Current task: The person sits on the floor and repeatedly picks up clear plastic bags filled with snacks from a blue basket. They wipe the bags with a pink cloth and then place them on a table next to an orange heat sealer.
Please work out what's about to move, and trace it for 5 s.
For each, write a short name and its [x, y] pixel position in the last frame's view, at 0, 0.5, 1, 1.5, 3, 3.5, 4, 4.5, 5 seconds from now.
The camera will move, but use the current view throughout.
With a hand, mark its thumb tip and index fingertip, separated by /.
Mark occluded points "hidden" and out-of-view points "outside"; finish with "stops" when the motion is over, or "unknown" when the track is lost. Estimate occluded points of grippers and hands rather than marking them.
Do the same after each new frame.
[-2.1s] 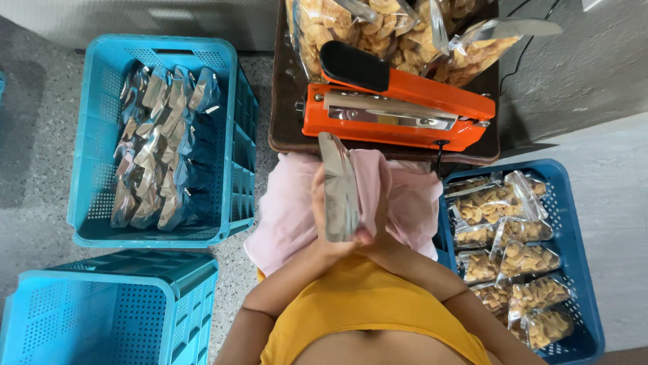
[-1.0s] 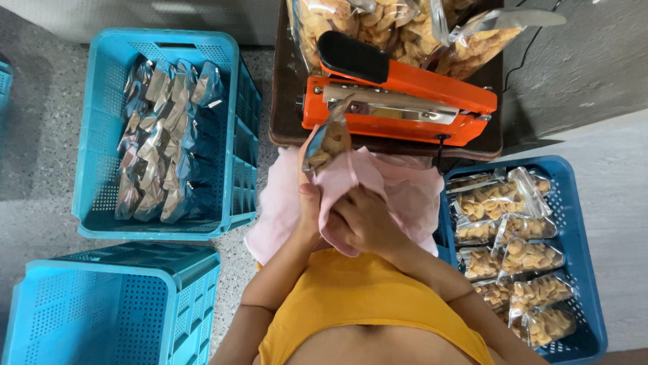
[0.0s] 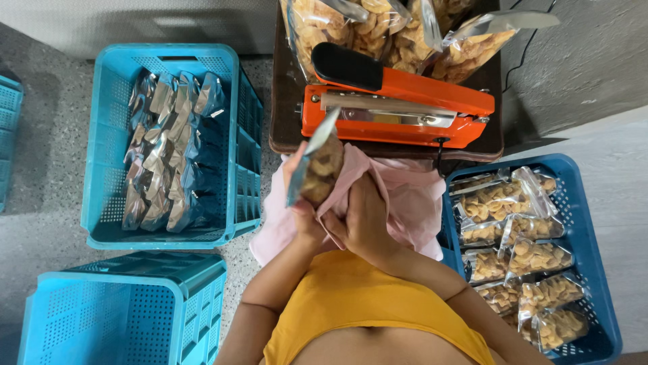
pink wiping cloth: [351, 182] [378, 208] [369, 224] [369, 224] [364, 197] [390, 194] [400, 192] [363, 204] [370, 201]
clear and foil snack bag: [318, 164] [289, 155] [322, 185] [265, 90] [307, 48] stops
clear and foil snack bag: [209, 95] [209, 95] [209, 95] [209, 95] [209, 95] [194, 88] [202, 89] [161, 125] [301, 233]
left hand: [291, 210]/[303, 148] [231, 173]/[264, 125] [291, 175]/[298, 138] [271, 114]/[222, 84] [222, 125]/[198, 126] [216, 95]/[187, 93] [221, 101]/[220, 106] [227, 182]/[224, 181] [339, 209]/[341, 193]
right hand: [322, 206]/[347, 160] [370, 227]/[362, 187] [338, 204]/[336, 161] [312, 160]/[319, 117] [357, 219]/[361, 222] [446, 196]/[430, 177] [415, 191]/[409, 176] [348, 212]/[343, 194] [362, 221]/[358, 207]

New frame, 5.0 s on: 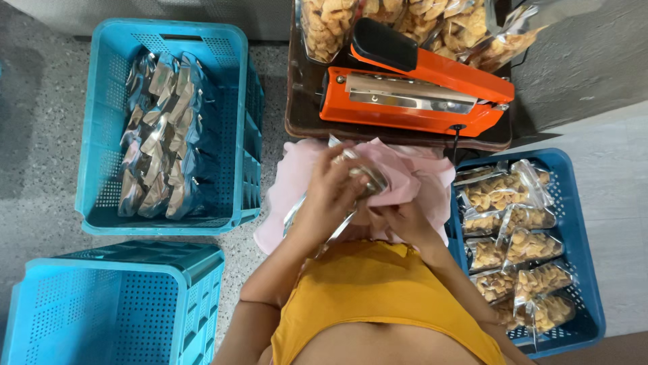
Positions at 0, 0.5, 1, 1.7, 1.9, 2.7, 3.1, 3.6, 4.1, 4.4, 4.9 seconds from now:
pink wiping cloth: [390, 177] [410, 180] [388, 178] [373, 146] [380, 150] [410, 157] [384, 161] [399, 156] [397, 167] [399, 154] [349, 142]
clear and foil snack bag: [339, 198] [349, 206] [341, 210] [346, 211] [347, 209] [355, 206] [358, 217] [358, 204] [355, 202] [367, 166] [341, 162]
left hand: [363, 182]/[365, 167] [349, 159]/[336, 153] [342, 153]/[335, 150] [335, 156]/[342, 149] [328, 158]/[339, 154] [336, 162]/[344, 160] [352, 175]/[350, 171] [327, 167]/[332, 164] [321, 154]/[322, 156] [353, 167]/[325, 132] [297, 151]/[306, 131]
right hand: [377, 199]/[374, 186] [399, 202]/[401, 183] [367, 206]/[366, 178] [355, 169]/[348, 155] [362, 170]/[359, 157] [387, 178]/[385, 158] [374, 190]/[374, 173] [380, 171]/[378, 163] [378, 177]/[383, 158] [398, 143]/[395, 135] [334, 166]/[333, 135]

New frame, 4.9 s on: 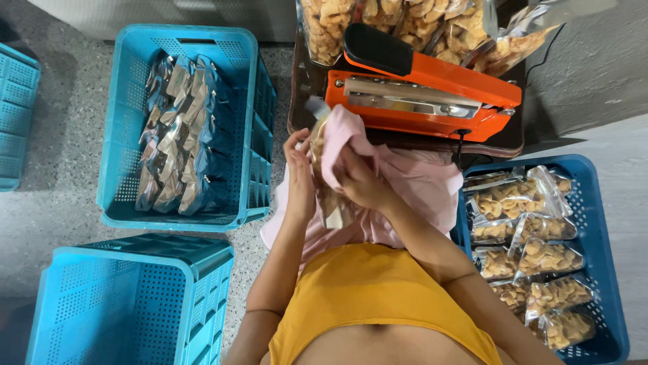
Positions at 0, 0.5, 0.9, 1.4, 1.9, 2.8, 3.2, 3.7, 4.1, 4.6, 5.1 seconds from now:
pink wiping cloth: [346, 142] [353, 165] [352, 158] [390, 177] [363, 165] [379, 160] [372, 179] [370, 209] stops
clear and foil snack bag: [326, 162] [305, 136] [295, 139] [325, 116] [326, 133] [343, 144] [323, 145] [328, 177] [331, 165] [267, 68] [317, 19]
left hand: [294, 151]/[305, 131] [311, 179]/[286, 147] [311, 182]/[306, 171] [305, 125]/[288, 104] [326, 193]/[325, 151] [365, 200]/[357, 169] [312, 174]/[320, 145] [304, 191]/[320, 143] [312, 168]/[297, 150] [302, 91]/[251, 52] [327, 57]/outside
right hand: [332, 166]/[332, 135] [321, 177]/[327, 147] [324, 189]/[337, 160] [385, 190]/[388, 152] [354, 196]/[358, 170] [352, 193]/[363, 155] [344, 207]/[346, 183] [390, 214]/[386, 176] [343, 190]/[346, 165] [323, 149]/[327, 103] [341, 167]/[340, 155]

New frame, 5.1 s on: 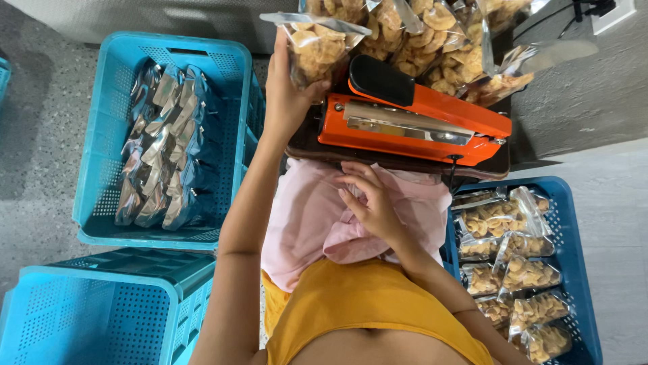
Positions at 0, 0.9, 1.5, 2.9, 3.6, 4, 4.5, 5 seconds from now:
pink wiping cloth: [356, 231] [356, 231] [354, 218] [407, 226] [404, 187] [403, 199] [387, 184] [389, 194]
clear and foil snack bag: [317, 48] [349, 49] stops
clear and foil snack bag: [179, 212] [179, 212] [166, 216] [346, 230] [360, 227] [354, 225] [345, 232] [350, 241]
left hand: [326, 85]/[281, 27] [223, 118]/[194, 103] [182, 183]/[158, 178] [365, 193]/[359, 196] [383, 181]/[370, 172] [377, 181]/[362, 154] [368, 183]/[357, 156] [370, 182]/[378, 176]
right hand: [340, 193]/[338, 181] [344, 195]/[339, 189] [359, 220]/[365, 221] [426, 227]/[406, 205] [412, 187]/[414, 180] [392, 200]/[390, 181] [380, 209]/[374, 196] [381, 194]/[384, 179]

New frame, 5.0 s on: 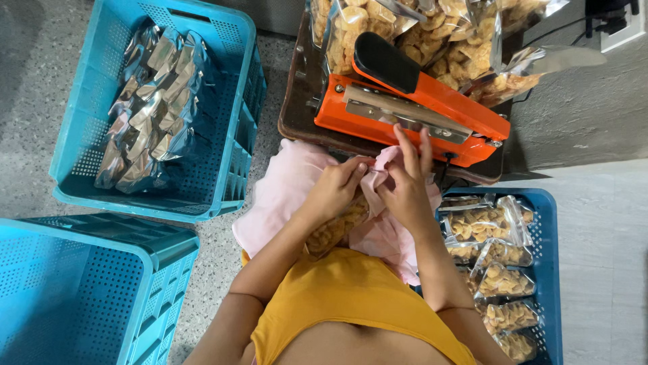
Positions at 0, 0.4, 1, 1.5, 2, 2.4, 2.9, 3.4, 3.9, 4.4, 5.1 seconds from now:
pink wiping cloth: [381, 182] [378, 176] [376, 178] [380, 181] [376, 185] [384, 183] [386, 184] [418, 168] [371, 178] [375, 190] [399, 221]
clear and foil snack bag: [337, 220] [338, 219] [331, 221] [333, 215] [336, 225] [335, 215] [331, 215] [372, 192] [334, 172] [334, 164] [350, 145]
left hand: [364, 165]/[373, 161] [361, 169]/[366, 166] [357, 169]/[366, 164] [347, 165]/[358, 163] [361, 190]/[367, 178] [343, 176]/[348, 174] [332, 169]/[341, 167] [369, 172]/[337, 136] [330, 211]/[350, 181] [343, 204]/[337, 178] [361, 180]/[341, 141]
right hand: [374, 179]/[379, 164] [373, 177]/[376, 168] [369, 191]/[375, 183] [377, 193]/[384, 181] [364, 192]/[371, 165] [372, 194]/[378, 176] [383, 196]/[388, 191] [390, 180]/[394, 157] [356, 204]/[365, 170] [350, 212]/[363, 177] [404, 241]/[408, 207]

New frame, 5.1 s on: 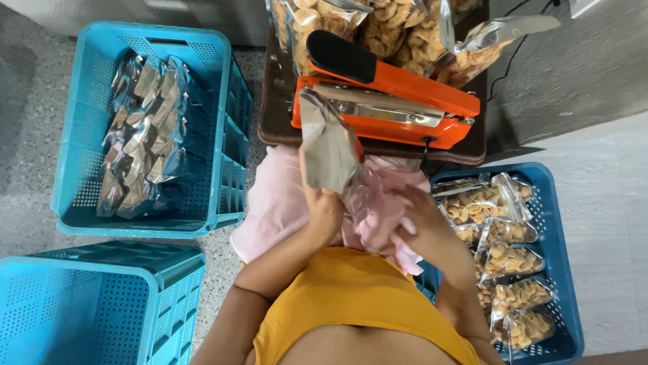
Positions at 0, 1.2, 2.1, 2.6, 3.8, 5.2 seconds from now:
pink wiping cloth: [383, 211] [424, 187] [406, 190] [367, 179] [261, 184] [358, 187]
clear and foil snack bag: [328, 144] [507, 53] [478, 53] stops
clear and foil snack bag: [166, 166] [166, 166] [166, 166] [166, 166] [144, 177] [324, 230]
left hand: [334, 174]/[314, 141] [495, 52]/[519, 2] [394, 195]/[406, 179] [347, 154]/[348, 143] [162, 172]/[157, 175] [331, 177]/[324, 176]
right hand: [391, 229]/[389, 196] [497, 73]/[530, 38] [405, 214]/[412, 210] [398, 167]/[391, 162] [268, 179]/[267, 163] [349, 203]/[354, 174]

